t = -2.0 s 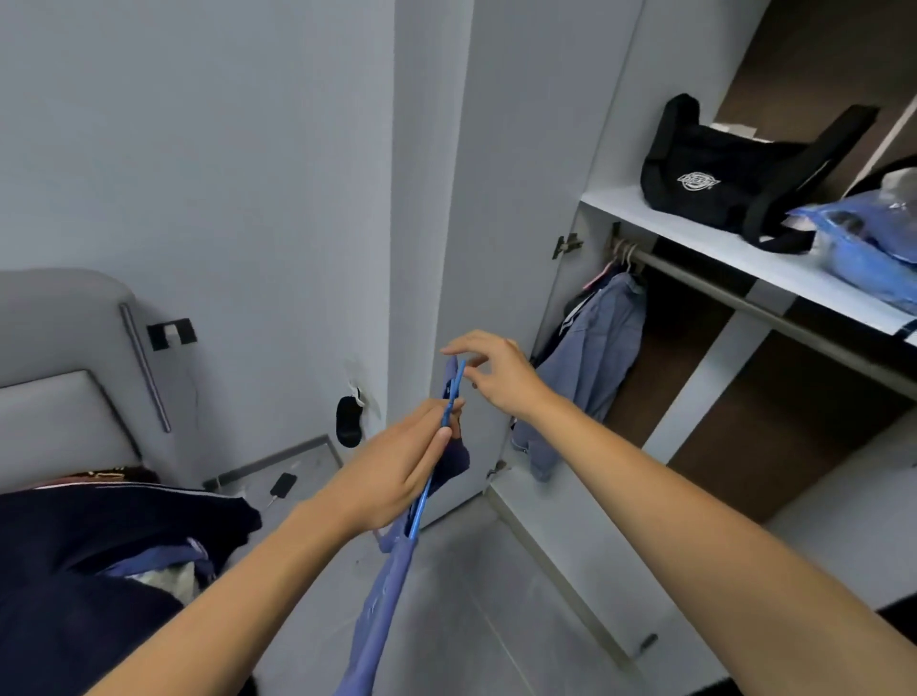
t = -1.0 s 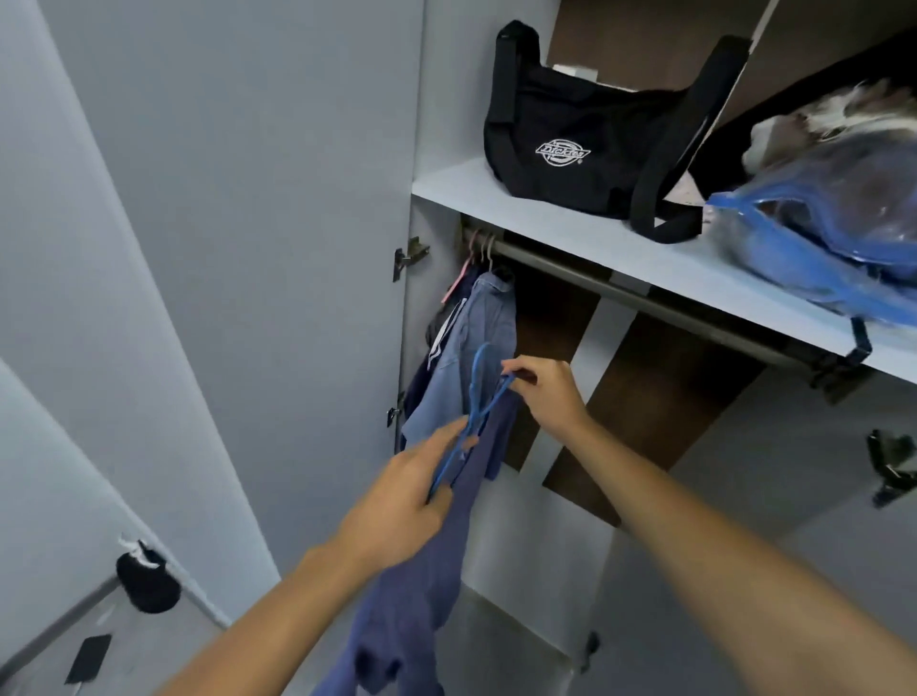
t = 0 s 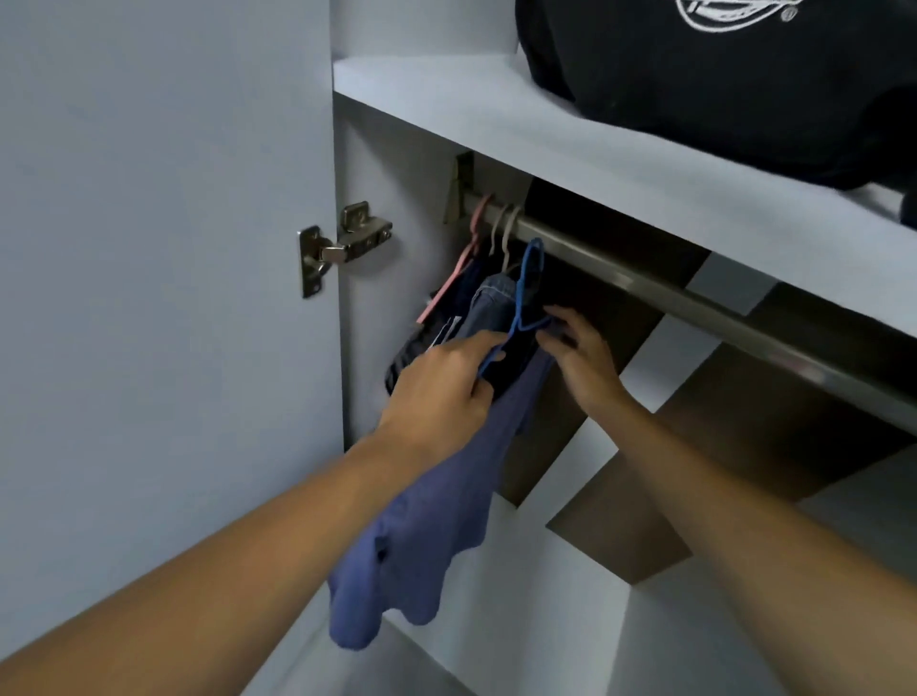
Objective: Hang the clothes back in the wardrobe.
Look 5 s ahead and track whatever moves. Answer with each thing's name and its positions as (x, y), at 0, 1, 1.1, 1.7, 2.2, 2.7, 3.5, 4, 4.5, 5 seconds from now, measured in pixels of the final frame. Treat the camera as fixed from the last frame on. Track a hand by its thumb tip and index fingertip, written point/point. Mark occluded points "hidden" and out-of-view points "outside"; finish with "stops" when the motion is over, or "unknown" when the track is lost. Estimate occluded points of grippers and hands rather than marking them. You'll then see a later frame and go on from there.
blue embroidered top on hanger: (437, 495) (447, 461) (447, 462) (453, 457) (437, 501) stops
left hand: (471, 381)/(503, 331) (492, 311)/(514, 285) (491, 317)/(516, 292) (483, 353)/(491, 324) (323, 484)/(326, 397) unknown
right hand: (536, 336)/(538, 312) (529, 276)/(536, 261) (529, 284)/(532, 268) (537, 324)/(553, 289) (449, 463)/(464, 390) outside unknown

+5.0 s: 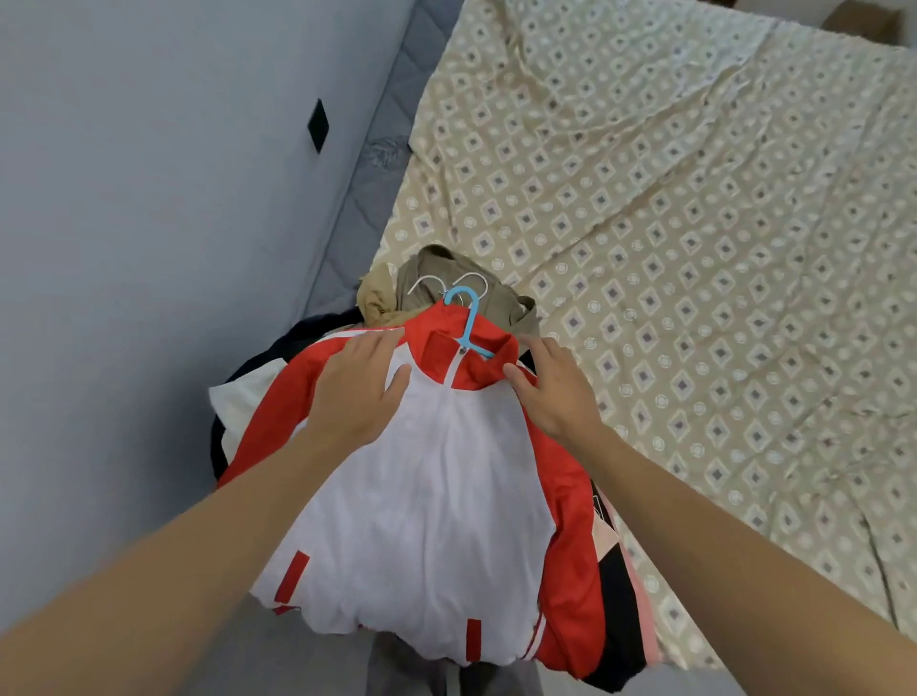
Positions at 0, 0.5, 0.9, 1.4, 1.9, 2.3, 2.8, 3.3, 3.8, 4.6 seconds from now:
red and white jacket on hanger: (430, 495) (430, 479) (434, 484) (470, 500) hidden hidden hidden hidden hidden hidden
left hand: (403, 365)/(394, 338) (399, 346)/(381, 336) (397, 343)/(386, 344) (418, 311)/(401, 322) outside unknown
right hand: (509, 365)/(515, 346) (501, 359)/(512, 363) (509, 359)/(531, 366) (574, 332)/(602, 344) outside unknown

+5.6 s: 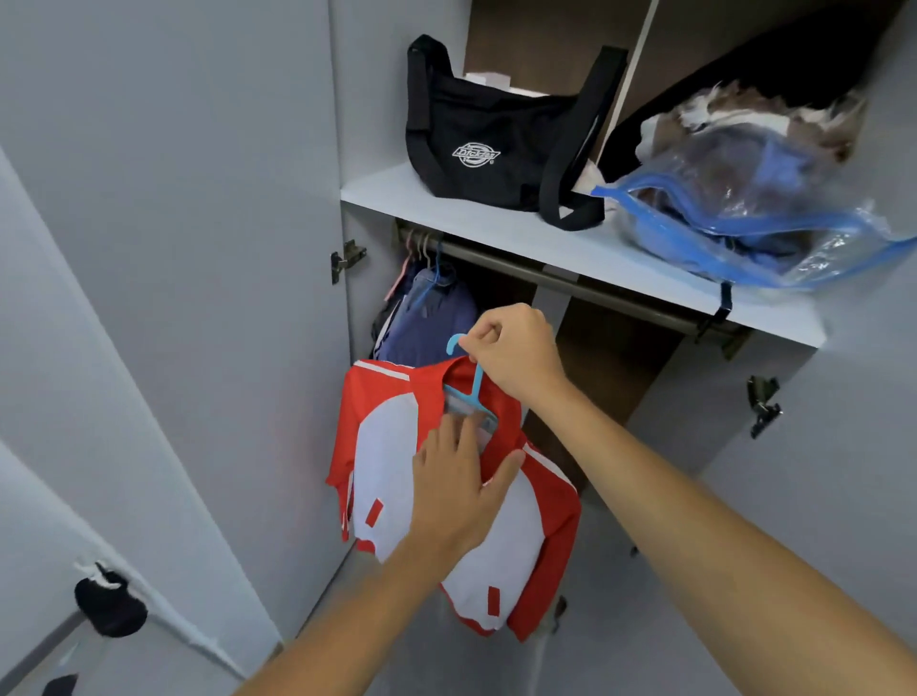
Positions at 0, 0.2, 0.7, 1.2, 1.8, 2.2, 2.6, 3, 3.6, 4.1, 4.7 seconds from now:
red and white jacket on hanger: (451, 502) (430, 468) (422, 457) (432, 429) (414, 388) (412, 383) (415, 375) (418, 367) (419, 369) (421, 358) (421, 358)
left hand: (516, 444)/(486, 418) (520, 422)/(479, 393) (461, 432)/(469, 375) (464, 391)/(475, 344) (435, 355)/(439, 317) (429, 332)/(432, 300) (428, 313)/(431, 290) (431, 303)/(441, 284) (424, 319)/(436, 292) (428, 304)/(427, 281) (575, 471)/(610, 436)
right hand: (462, 336)/(468, 347) (464, 320)/(467, 333) (474, 316)/(480, 315) (472, 301)/(473, 289) (455, 279)/(457, 266) (443, 263)/(448, 249) (438, 256)/(437, 246) (445, 245)/(447, 244) (441, 259)/(449, 240) (455, 291)/(469, 269) (612, 517)/(660, 497)

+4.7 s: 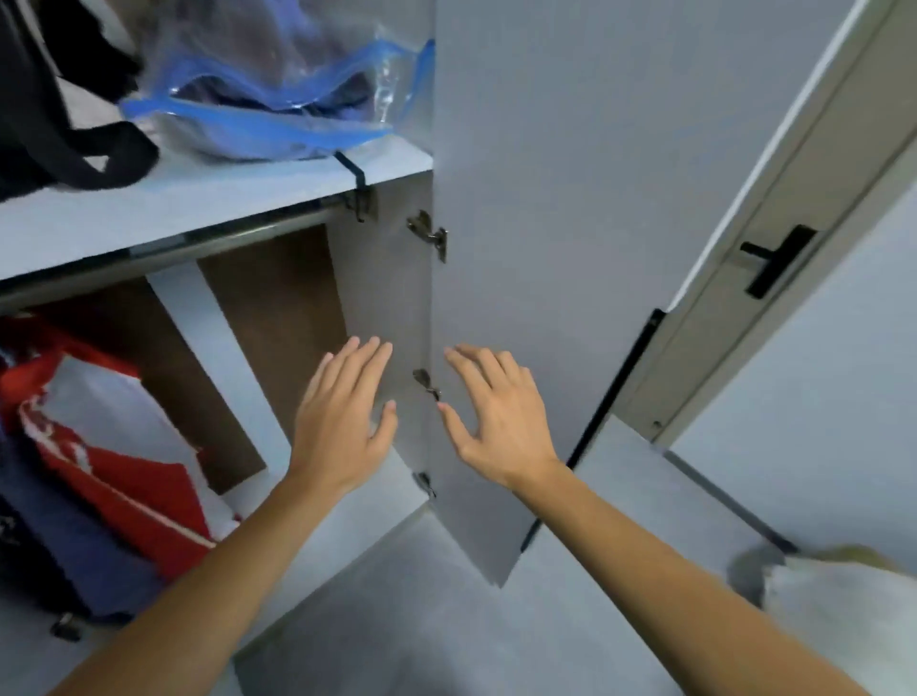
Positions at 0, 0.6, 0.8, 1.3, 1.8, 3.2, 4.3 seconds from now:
white lettered T-shirt on hanger: (845, 617) (845, 617) (845, 617) (845, 617) (845, 617) outside outside
left hand: (389, 399)/(384, 348) (908, 603)/outside outside outside outside outside unknown
right hand: (444, 400)/(454, 355) outside outside outside outside outside unknown

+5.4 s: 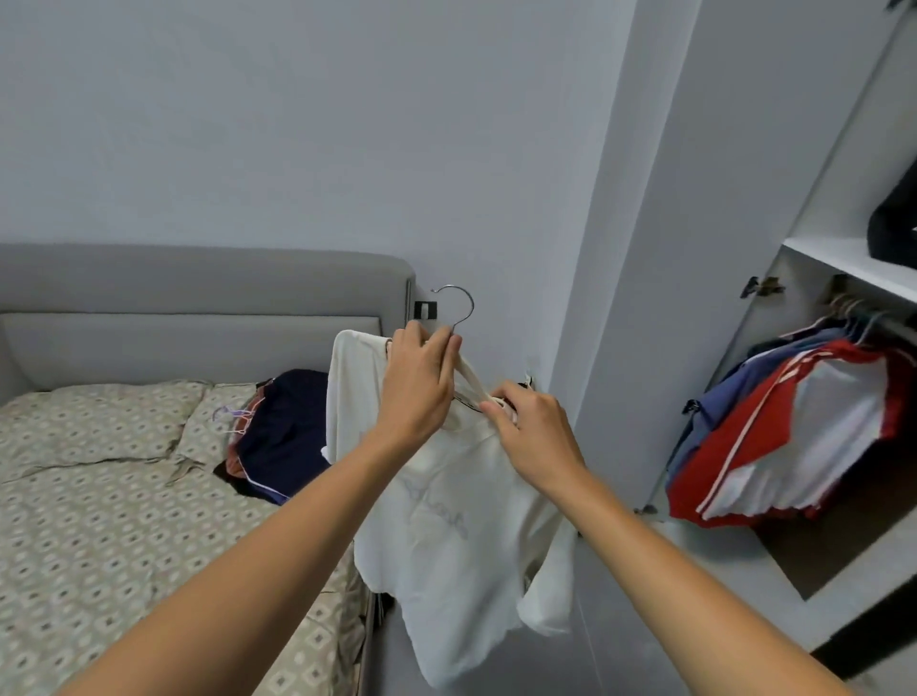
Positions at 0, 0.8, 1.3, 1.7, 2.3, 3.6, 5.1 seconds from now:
white lettered T-shirt on hanger: (451, 517) (529, 444) (592, 448) (657, 448) (710, 420) (746, 422) (760, 420)
left hand: (452, 335)/(447, 360) (556, 332)/(549, 353) (662, 392)/(639, 341) (721, 408)/(731, 372) (766, 378)/(797, 352) (827, 364)/(844, 335) (832, 361)/(853, 346)
right hand: (484, 400)/(491, 411) (568, 298)/(567, 313) (674, 310)/(666, 325) (765, 329)/(755, 343) (828, 309)/(816, 320) (875, 331)/(873, 321) (873, 325)/(892, 324)

